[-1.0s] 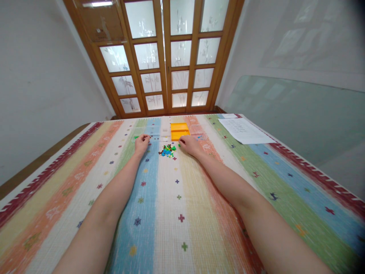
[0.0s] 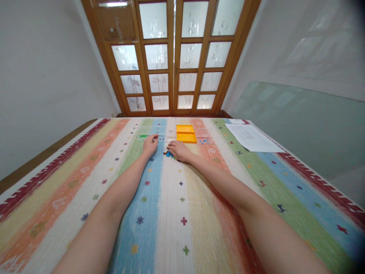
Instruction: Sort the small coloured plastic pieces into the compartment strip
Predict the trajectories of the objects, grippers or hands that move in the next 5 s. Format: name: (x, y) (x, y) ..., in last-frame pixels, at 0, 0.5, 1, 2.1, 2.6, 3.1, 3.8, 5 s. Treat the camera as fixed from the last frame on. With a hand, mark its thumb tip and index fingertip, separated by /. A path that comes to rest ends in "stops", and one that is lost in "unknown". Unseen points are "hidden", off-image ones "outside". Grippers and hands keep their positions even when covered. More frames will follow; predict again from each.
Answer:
small white plastic piece: (168, 147) (182, 135) (186, 136) (187, 137) (187, 137) hidden hidden hidden
left hand: (157, 140)/(159, 136) (160, 142)/(163, 140) (169, 148)/(173, 146) (172, 150)/(175, 147) (172, 150)/(175, 147) (171, 150)/(175, 147) (168, 148)/(172, 147) (171, 149)/(175, 147)
right hand: (169, 151)/(166, 151) (184, 139)/(181, 136) (187, 138)/(185, 135) (176, 148)/(176, 152) (178, 146)/(176, 147) (182, 143)/(179, 143) (175, 149)/(172, 149) (186, 140)/(184, 139)

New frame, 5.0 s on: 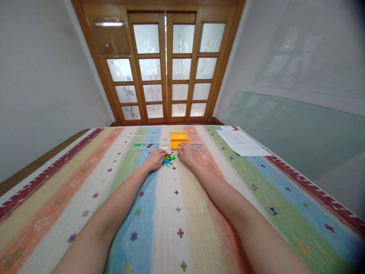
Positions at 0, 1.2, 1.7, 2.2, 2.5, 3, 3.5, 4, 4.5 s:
small dark brown plastic piece: (167, 154) (151, 144) hidden hidden hidden hidden hidden hidden hidden
left hand: (166, 156)/(170, 155) (149, 145)/(151, 142) (153, 148)/(156, 145) (155, 149)/(158, 146) (156, 149)/(159, 146) (156, 149)/(159, 146) (157, 150)/(160, 147) (162, 154)/(165, 153) (165, 157)/(168, 156)
right hand: (180, 148)/(178, 146) (177, 150)/(175, 149) (172, 155)/(169, 156) (171, 156)/(169, 157) (171, 156)/(168, 157) (171, 154)/(167, 152) (172, 152)/(167, 147) stops

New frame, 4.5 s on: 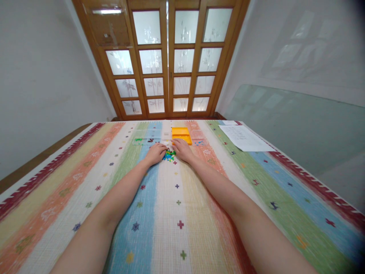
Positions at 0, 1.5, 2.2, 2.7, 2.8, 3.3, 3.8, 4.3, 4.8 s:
right hand: (173, 146)/(171, 141) (169, 152)/(165, 151) (169, 151)/(165, 151) (175, 142)/(171, 141) (179, 139)/(175, 139) (182, 139)/(179, 136) (180, 141)/(178, 142) (173, 147)/(175, 151) (172, 148)/(174, 151)

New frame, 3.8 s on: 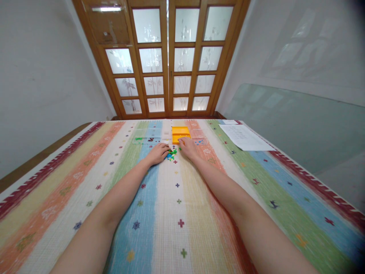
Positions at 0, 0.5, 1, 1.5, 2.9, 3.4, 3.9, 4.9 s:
right hand: (180, 140)/(178, 142) (173, 146)/(175, 150) stops

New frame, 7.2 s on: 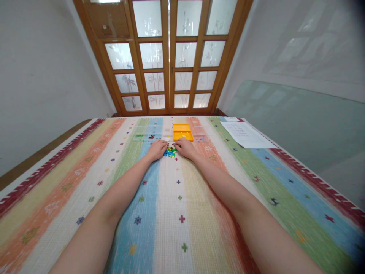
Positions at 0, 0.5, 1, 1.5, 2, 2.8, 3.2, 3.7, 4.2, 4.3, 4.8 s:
left hand: (168, 146)/(170, 146) (167, 145)/(170, 145) (161, 140)/(164, 139) (161, 142)/(164, 140) (165, 144)/(167, 143) (167, 147)/(169, 146) stops

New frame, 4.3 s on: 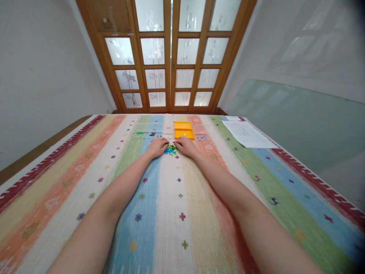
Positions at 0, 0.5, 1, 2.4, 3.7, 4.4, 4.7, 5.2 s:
small dark brown plastic piece: hidden (168, 144) (167, 143) (160, 133) hidden hidden hidden hidden
left hand: (168, 145)/(170, 144) (168, 145)/(170, 145) (168, 144)/(170, 144) (159, 135)/(162, 135) (159, 137)/(161, 138) (161, 139)/(163, 140) stops
right hand: (175, 144)/(175, 146) (175, 144)/(175, 146) (178, 141)/(177, 144) (180, 139)/(180, 142) (176, 144)/(174, 146) (176, 145)/(173, 146) (176, 144)/(174, 146) (178, 140)/(175, 138)

